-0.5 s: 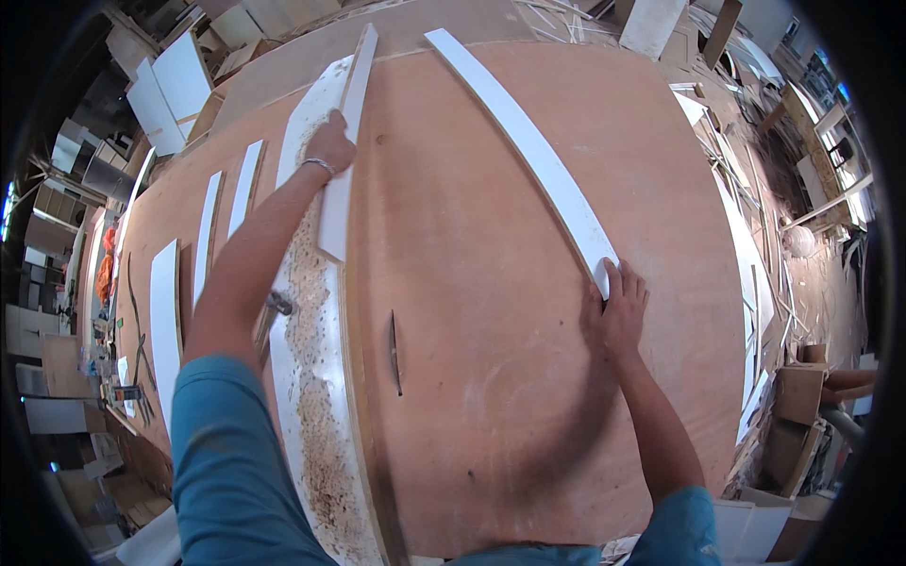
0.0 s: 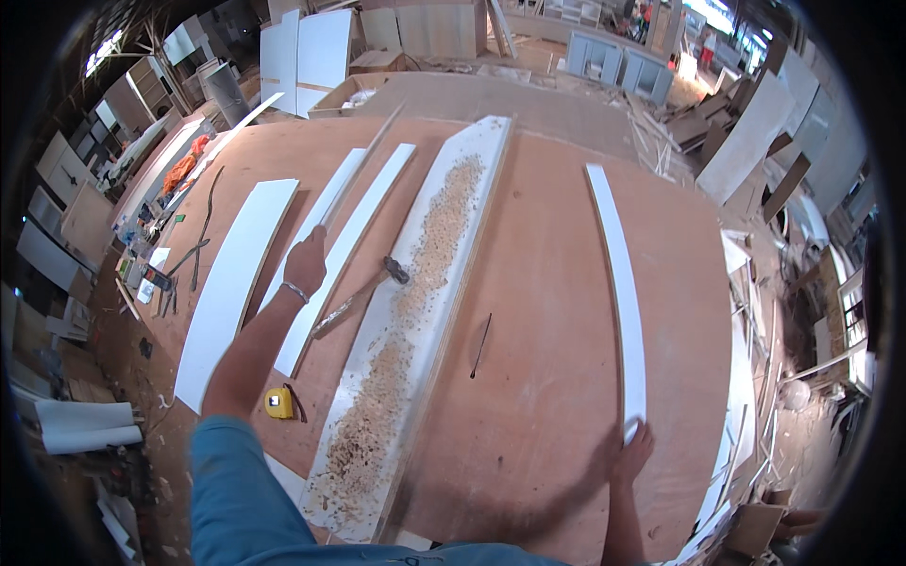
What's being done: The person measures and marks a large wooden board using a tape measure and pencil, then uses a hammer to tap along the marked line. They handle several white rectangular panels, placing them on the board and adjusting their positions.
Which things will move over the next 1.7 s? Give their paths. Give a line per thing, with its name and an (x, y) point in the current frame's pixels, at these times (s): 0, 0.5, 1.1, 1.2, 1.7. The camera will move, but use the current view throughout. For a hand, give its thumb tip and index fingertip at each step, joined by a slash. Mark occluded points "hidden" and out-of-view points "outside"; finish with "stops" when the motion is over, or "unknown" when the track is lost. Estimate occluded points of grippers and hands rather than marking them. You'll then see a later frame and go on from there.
narrow white panel strip: (350, 181) (330, 252) stops
narrow white panel strip: (623, 283) (648, 389) (367, 397) (313, 388) (303, 296)
left hand: (312, 252)/(314, 229) (391, 435)/(398, 428) (398, 514)/(365, 485) (343, 495)/(317, 470) (300, 362)/(273, 343)
right hand: (619, 429)/(641, 416) (616, 526)/(623, 504) outside/(455, 535) outside/(460, 549) outside

